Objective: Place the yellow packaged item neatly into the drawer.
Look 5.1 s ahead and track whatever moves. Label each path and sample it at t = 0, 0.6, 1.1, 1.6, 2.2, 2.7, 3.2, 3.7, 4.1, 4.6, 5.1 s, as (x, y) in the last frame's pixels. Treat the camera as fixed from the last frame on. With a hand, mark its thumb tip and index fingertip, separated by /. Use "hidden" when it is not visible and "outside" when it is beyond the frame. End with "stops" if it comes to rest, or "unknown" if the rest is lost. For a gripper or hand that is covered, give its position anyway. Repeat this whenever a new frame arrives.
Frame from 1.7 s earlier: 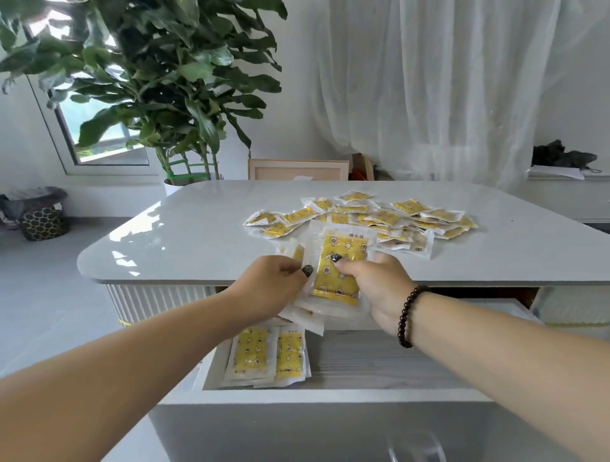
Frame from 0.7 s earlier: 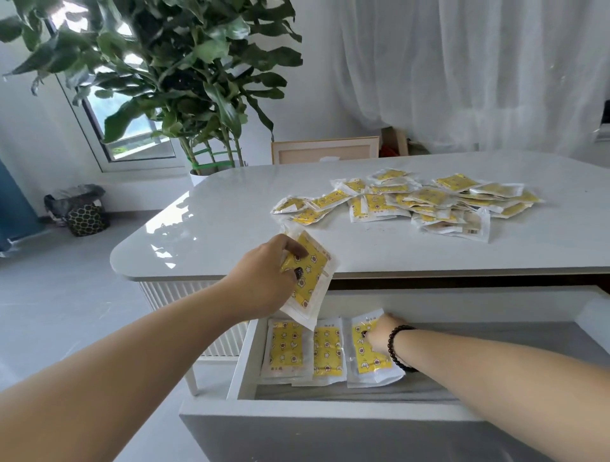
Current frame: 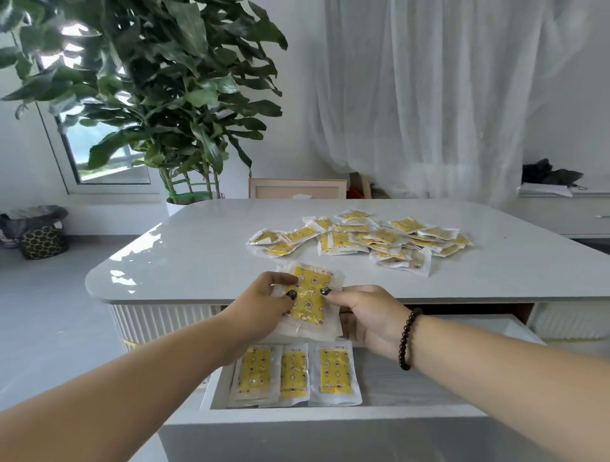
stack of yellow packets: (309, 298) (381, 366) (375, 369) (367, 370) stops
stack of yellow packets: hidden hidden hidden hidden hidden hidden (353, 243) (353, 246) (365, 245) (369, 243) (329, 234)
left hand: (291, 302)/(300, 285) (300, 352)/(296, 321) (325, 394)/(331, 355) (312, 393)/(323, 361) (325, 396)/(344, 364) (357, 275)/(369, 274) (350, 248)/(352, 241) (354, 249)/(360, 245) (361, 242)/(347, 238) (351, 245)/(347, 227) (322, 230)/(294, 225)
right hand: (319, 298)/(316, 300) (384, 357)/(392, 356) (385, 362)/(391, 365) (375, 364)/(384, 363) (373, 367)/(384, 366) (388, 272)/(388, 278) (373, 252)/(374, 242) (391, 247)/(391, 251) (378, 254)/(380, 256) (375, 257)/(379, 229) (363, 266)/(376, 233)

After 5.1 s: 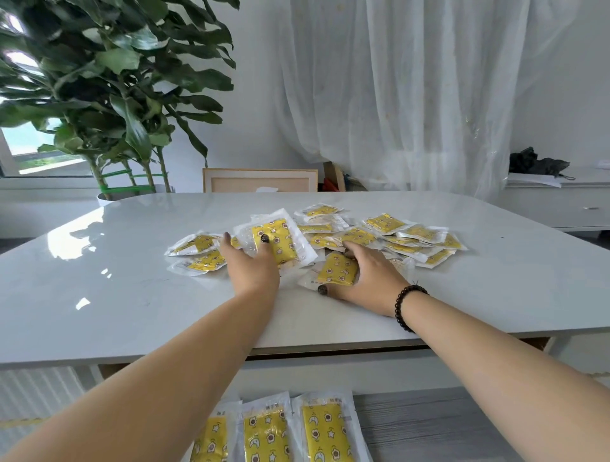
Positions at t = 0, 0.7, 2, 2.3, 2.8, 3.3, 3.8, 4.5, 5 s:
stack of yellow packets: hidden hidden (382, 277) (386, 269) (392, 238) hidden (374, 399) hidden (310, 248)
stack of yellow packets: (274, 241) (309, 255) (301, 252) (297, 249) (282, 264) (203, 439) (186, 371) outside (225, 280)
left hand: (263, 236)/(225, 229) (309, 233)/(307, 255) (306, 252)/(301, 240) (305, 252)/(307, 238) (280, 265)/(300, 255) (233, 373)/(224, 386) (156, 372)/(190, 387) (271, 432)/outside (230, 296)/(220, 279)
right hand: (320, 286)/(341, 238) (332, 273)/(317, 258) (385, 294)/(380, 273) (394, 276)/(394, 277) (410, 233)/(399, 243) (337, 294)/(323, 308) (335, 341)/(386, 240) (246, 386)/(277, 345) (305, 248)/(322, 218)

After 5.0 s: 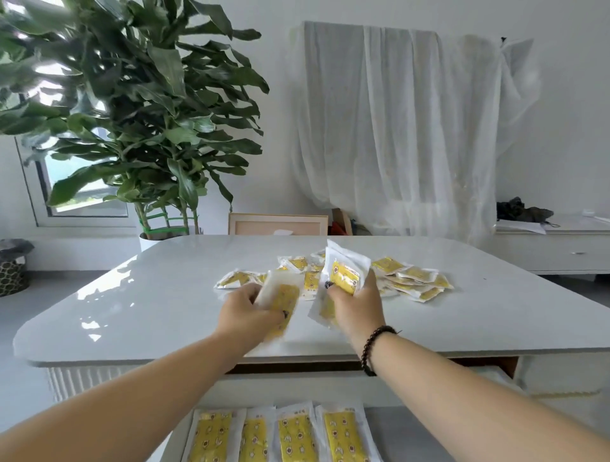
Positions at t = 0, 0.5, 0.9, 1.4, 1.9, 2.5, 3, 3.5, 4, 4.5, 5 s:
stack of yellow packets: (341, 283) (328, 290) (342, 301) (396, 363) (412, 435) (393, 443) stops
stack of yellow packets: (278, 305) (292, 290) (296, 297) (334, 346) (361, 400) (333, 426) (337, 414) (352, 415) (440, 428) (434, 438) (438, 441)
left hand: (281, 316)/(275, 304) (299, 307)/(297, 289) (295, 312)/(297, 295) (326, 350)/(327, 335) (343, 407)/(344, 397) (325, 424)/(321, 420) (332, 414)/(322, 410) (346, 413)/(343, 405) (341, 421)/(346, 419) (333, 418)/(340, 419) (326, 385)/(342, 384)
right hand: (331, 284)/(342, 264) (319, 297)/(322, 281) (333, 301)/(333, 293) (389, 366)/(392, 358) (400, 426)/(406, 424) (384, 435)/(391, 428) (369, 385)/(379, 399) (356, 412)/(353, 409) (444, 426)/(438, 425) (430, 428)/(439, 426) (394, 384)/(404, 388)

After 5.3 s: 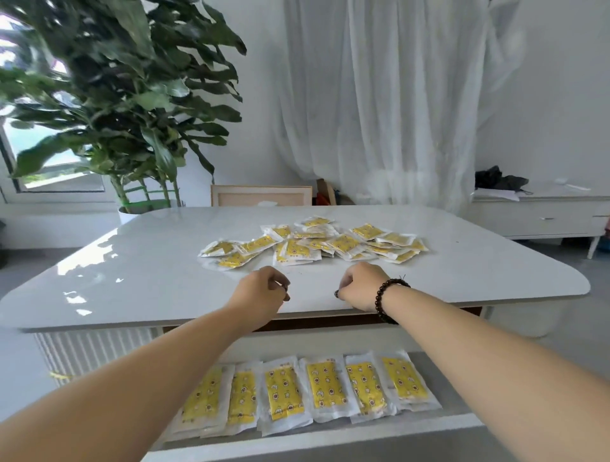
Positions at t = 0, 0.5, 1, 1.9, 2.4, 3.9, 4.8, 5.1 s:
stack of yellow packets: hidden hidden hidden hidden hidden (310, 235) (279, 268) (304, 300)
stack of yellow packets: (234, 260) (234, 260) (238, 253) (265, 264) (261, 262) (259, 271) (247, 286) (264, 314)
left hand: (276, 287)/(289, 285) (242, 270)/(231, 252) (243, 247)/(249, 248) (239, 255)/(244, 255) (257, 259)/(248, 243) (247, 273)/(256, 265) (230, 282)/(249, 287) (242, 303)/(267, 314)
right hand: (341, 291)/(341, 294) (309, 266)/(309, 260) (282, 265)/(281, 257) (306, 238)/(300, 235) (283, 264)/(274, 258) (342, 232)/(339, 240) (286, 284)/(285, 290) (292, 303)/(312, 299)

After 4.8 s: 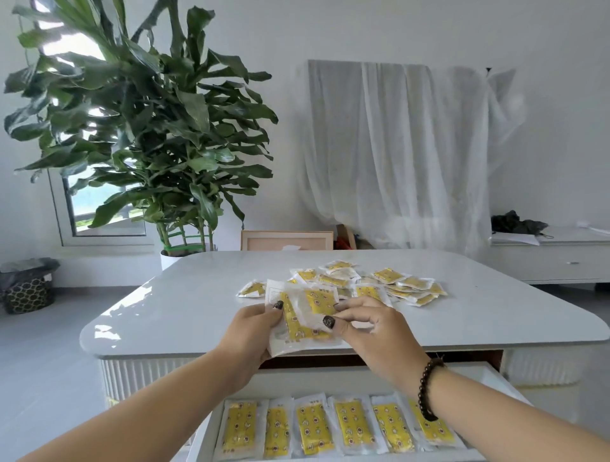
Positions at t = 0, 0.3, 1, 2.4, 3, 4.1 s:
stack of yellow packets: (319, 307) (339, 336) (344, 356) (346, 305) (372, 305) (472, 398)
stack of yellow packets: (291, 321) (305, 345) (310, 363) (295, 314) (307, 316) (386, 401)
left hand: (278, 318)/(292, 322) (288, 335)/(307, 345) (292, 313)/(303, 353) (291, 319)/(282, 305) (300, 328)/(296, 316) (381, 413)/(376, 410)
right hand: (326, 319)/(324, 325) (329, 335)/(344, 334) (312, 358)/(332, 352) (342, 318)/(351, 300) (355, 303)/(366, 290) (471, 400)/(479, 403)

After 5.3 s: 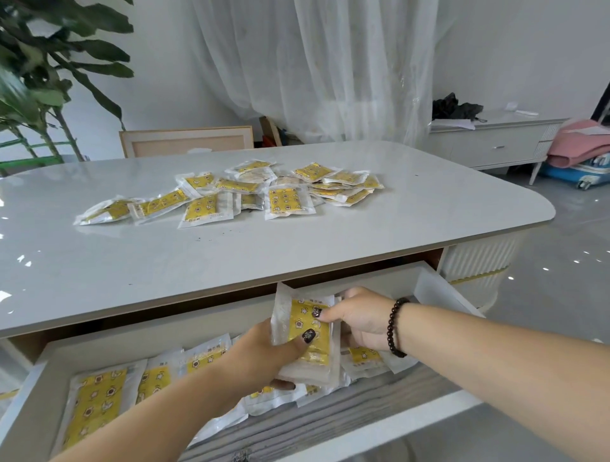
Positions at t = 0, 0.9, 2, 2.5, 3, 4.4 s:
stack of yellow packets: (308, 334) (418, 318) (416, 323) (412, 319) hidden hidden
yellow packet: (162, 204) (162, 204) (162, 204) (162, 204) (162, 204) (175, 193)
left hand: (310, 337)/(312, 338) (306, 357)/(317, 356) (305, 358)/(316, 357) (283, 353)/(300, 353) (184, 236)/(194, 230) (172, 206)/(163, 199)
right hand: (318, 323)/(323, 311) (419, 303)/(414, 288) (438, 367)/(414, 315) (422, 350)/(421, 323) (282, 222)/(286, 220) (227, 198)/(243, 184)

